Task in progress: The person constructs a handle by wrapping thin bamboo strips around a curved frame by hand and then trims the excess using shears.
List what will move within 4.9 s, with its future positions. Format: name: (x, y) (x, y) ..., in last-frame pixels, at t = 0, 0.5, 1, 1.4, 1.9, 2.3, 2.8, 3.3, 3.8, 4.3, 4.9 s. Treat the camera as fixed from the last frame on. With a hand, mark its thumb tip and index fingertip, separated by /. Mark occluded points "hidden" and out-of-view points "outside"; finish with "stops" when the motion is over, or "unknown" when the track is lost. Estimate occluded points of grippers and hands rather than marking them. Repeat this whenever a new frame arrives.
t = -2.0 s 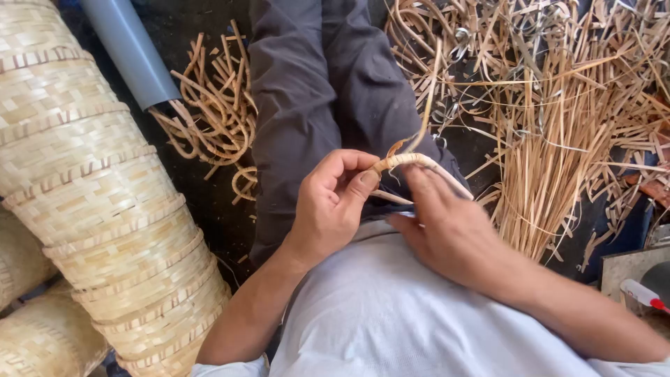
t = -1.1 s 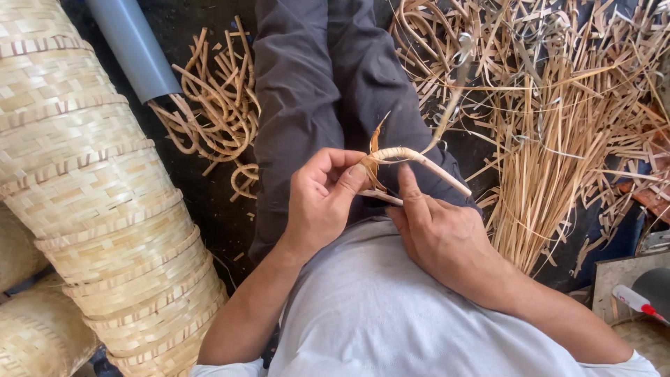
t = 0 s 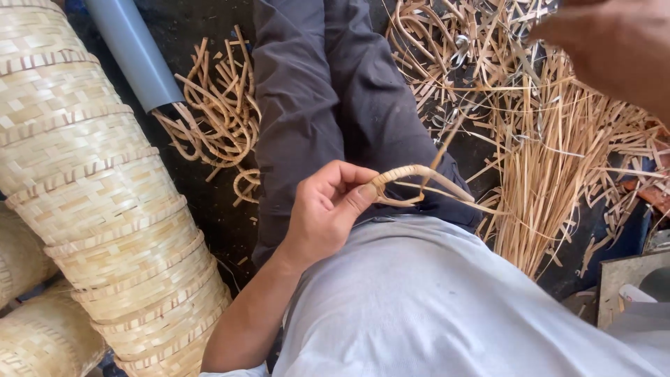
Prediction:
U-shaped bamboo handle frame: (398, 173) (394, 163) (415, 176) (413, 196) (415, 197) (428, 205) (402, 169) (406, 178) (382, 162) (380, 157) (391, 158)
long thin bamboo wrapping strip: (440, 155) (425, 238) (427, 272) (403, 156) (407, 151) (407, 179) (435, 147) (449, 125) (449, 206) (479, 204) (485, 195)
left hand: (371, 188)/(376, 179) (367, 182)/(372, 174) (393, 189)/(396, 180) (393, 203)/(396, 203) (396, 204)/(394, 198) (405, 210)/(402, 195) (377, 181)/(379, 174) (380, 189)/(385, 180) (358, 181)/(361, 175) (358, 178)/(361, 174) (368, 180)/(369, 176)
right hand: (550, 35)/(525, 37) (559, 145)/(564, 120) (405, 218)/(400, 203) (403, 180)/(403, 173) (404, 178)/(405, 177) (399, 183)/(411, 195) (394, 218)/(419, 178) (531, 121)/(529, 103) (518, 228)/(506, 220) (593, 236)/(572, 214) (490, 241)/(492, 207)

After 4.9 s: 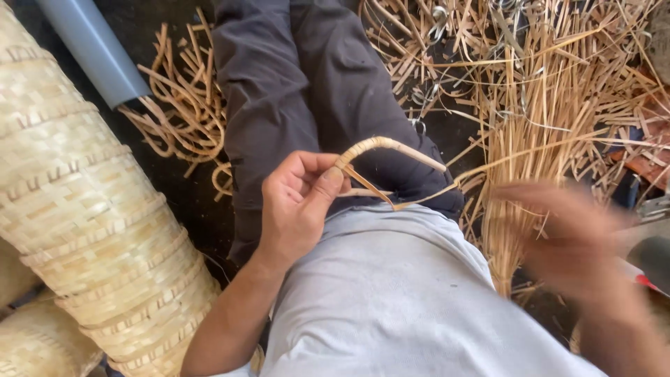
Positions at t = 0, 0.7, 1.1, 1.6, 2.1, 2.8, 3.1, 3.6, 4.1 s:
U-shaped bamboo handle frame: (362, 146) (369, 145) (375, 151) (371, 149) (312, 170) (327, 196) (340, 203) (340, 199) (322, 171)
long thin bamboo wrapping strip: (461, 180) (428, 256) (429, 231) (362, 177) (306, 192) (365, 205) (376, 185) (385, 162) (371, 160)
left hand: (339, 171)/(341, 165) (344, 170)/(346, 160) (351, 170)/(354, 162) (347, 164)/(352, 158) (293, 180)/(296, 174) (329, 207)/(327, 201) (327, 211)/(320, 204) (320, 206)/(319, 193) (301, 185)/(307, 178)
right hand: (472, 226)/(474, 191) (470, 296)/(455, 286) (456, 209)/(450, 193) (379, 202)/(367, 189) (323, 213)/(309, 201) (320, 201)/(325, 185) (314, 189)/(331, 193) (313, 179)/(336, 192) (415, 91)/(429, 86)

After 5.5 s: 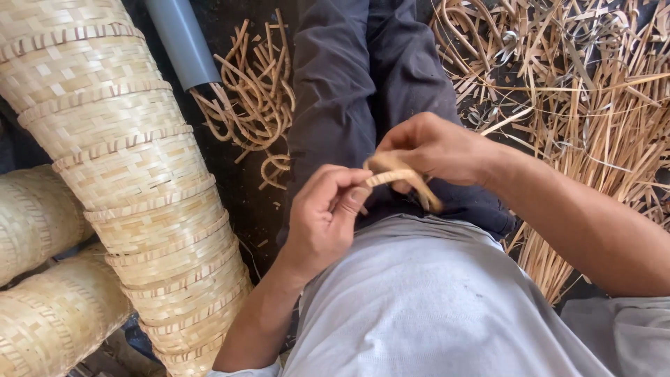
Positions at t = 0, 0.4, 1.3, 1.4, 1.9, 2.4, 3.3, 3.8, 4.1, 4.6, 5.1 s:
U-shaped bamboo handle frame: (382, 178) (369, 163) (361, 165) (365, 166) (358, 171) (366, 174) (361, 161) (357, 160) (363, 152) (362, 169) (367, 173)
long thin bamboo wrapping strip: (408, 176) (422, 171) (426, 116) (429, 111) (424, 105) (373, 166) (430, 159) (462, 79) (354, 80) (369, 166) (366, 250)
left hand: (366, 187)/(368, 177) (350, 178)/(355, 167) (343, 176)/(352, 169) (348, 178)/(356, 170) (350, 178)/(359, 169) (355, 184)/(354, 173) (346, 175)/(349, 165) (342, 174)/(347, 164) (342, 168)/(347, 161) (347, 182)/(352, 173) (356, 183)/(359, 173)
right hand: (380, 161)/(381, 171) (420, 188)/(425, 169) (462, 178)/(448, 157) (395, 201)/(374, 186) (355, 204)/(341, 200) (351, 153)/(353, 157) (446, 175)/(447, 179) (602, 117)/(602, 110) (529, 126)/(521, 127) (365, 240)/(367, 230) (362, 219)/(346, 210)

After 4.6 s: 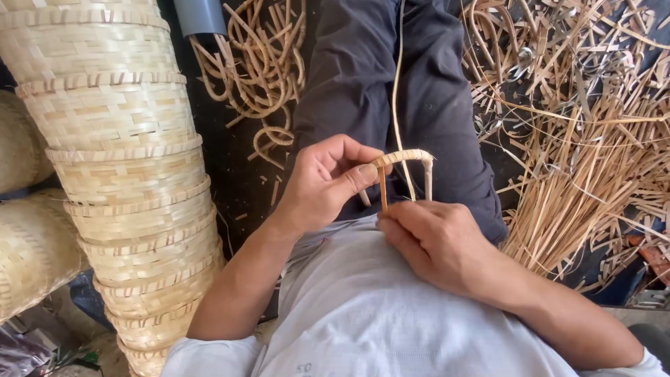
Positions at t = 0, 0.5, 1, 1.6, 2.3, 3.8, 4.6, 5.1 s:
U-shaped bamboo handle frame: (392, 158) (395, 164) (404, 172) (400, 161) (404, 159) (396, 176) (404, 157) (394, 167)
long thin bamboo wrapping strip: (401, 157) (385, 243) (394, 93) (395, 101) (384, 118) (382, 162) (425, 190) (407, 193)
left hand: (374, 169)/(379, 161) (382, 172)/(386, 162) (385, 181)/(387, 171) (381, 173)/(386, 161) (384, 173)/(390, 158) (392, 192)/(396, 180) (384, 168)/(390, 158) (375, 177)/(381, 170)
right hand: (383, 233)/(385, 223) (391, 211)/(378, 197) (388, 155)/(394, 160) (412, 135)/(415, 131) (435, 192)/(453, 138) (387, 175)/(389, 157) (423, 202)/(452, 169) (554, 184)/(562, 173)

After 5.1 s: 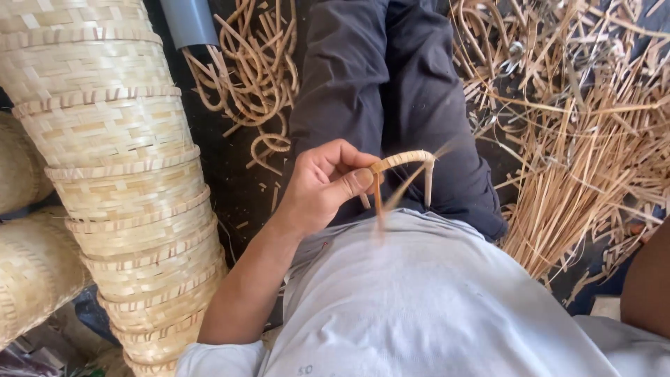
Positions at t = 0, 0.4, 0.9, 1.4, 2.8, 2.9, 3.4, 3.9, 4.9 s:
U-shaped bamboo handle frame: (388, 162) (389, 160) (413, 241) (365, 310) (370, 175) (360, 166) (359, 120) (387, 149) (377, 137)
long thin bamboo wrapping strip: (403, 188) (442, 139) (449, 170) (411, 171) (396, 153) (395, 168) (442, 198) (412, 205) (396, 163)
left hand: (371, 174)/(376, 166) (369, 173)/(373, 164) (388, 265)/(401, 242) (347, 349)/(369, 326) (375, 190)/(370, 173) (362, 180)/(358, 162) (351, 126)/(356, 110) (382, 159)/(386, 138) (370, 148)/(373, 132)
right hand: (547, 175)/(555, 163) (379, 203)/(389, 200) (406, 297)/(418, 290) outside/(415, 364) (400, 206)/(398, 212) (405, 211)/(395, 214) (522, 251)/(513, 214) (407, 241)/(410, 180) (401, 171)/(406, 169)

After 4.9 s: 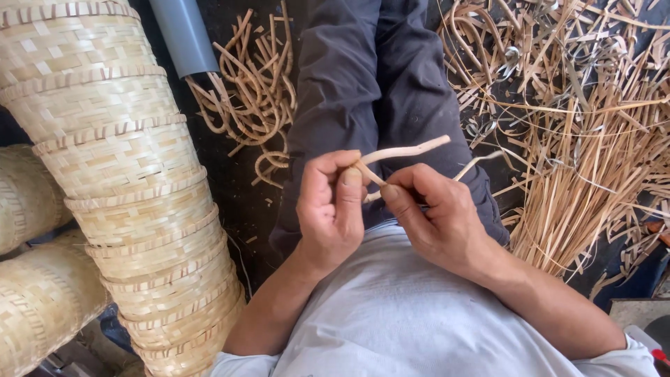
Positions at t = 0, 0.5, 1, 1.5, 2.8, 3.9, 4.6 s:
U-shaped bamboo handle frame: (361, 161) (356, 166) (369, 189) (390, 181) (349, 159) (349, 167) (360, 190)
long thin bamboo wrapping strip: (382, 183) (374, 190) (373, 169) (391, 198) (387, 195) (389, 184) (367, 219)
left hand: (355, 172)/(357, 157) (345, 165)/(355, 160) (363, 187)/(368, 188) (382, 185)/(384, 174) (349, 165)/(346, 156) (339, 167)/(347, 163) (353, 194)/(360, 188)
right hand: (388, 190)/(393, 187) (384, 203)/(383, 202) (394, 161)/(382, 149) (399, 227)/(408, 213) (406, 210)/(403, 199) (413, 192)/(409, 201) (384, 258)/(377, 244)

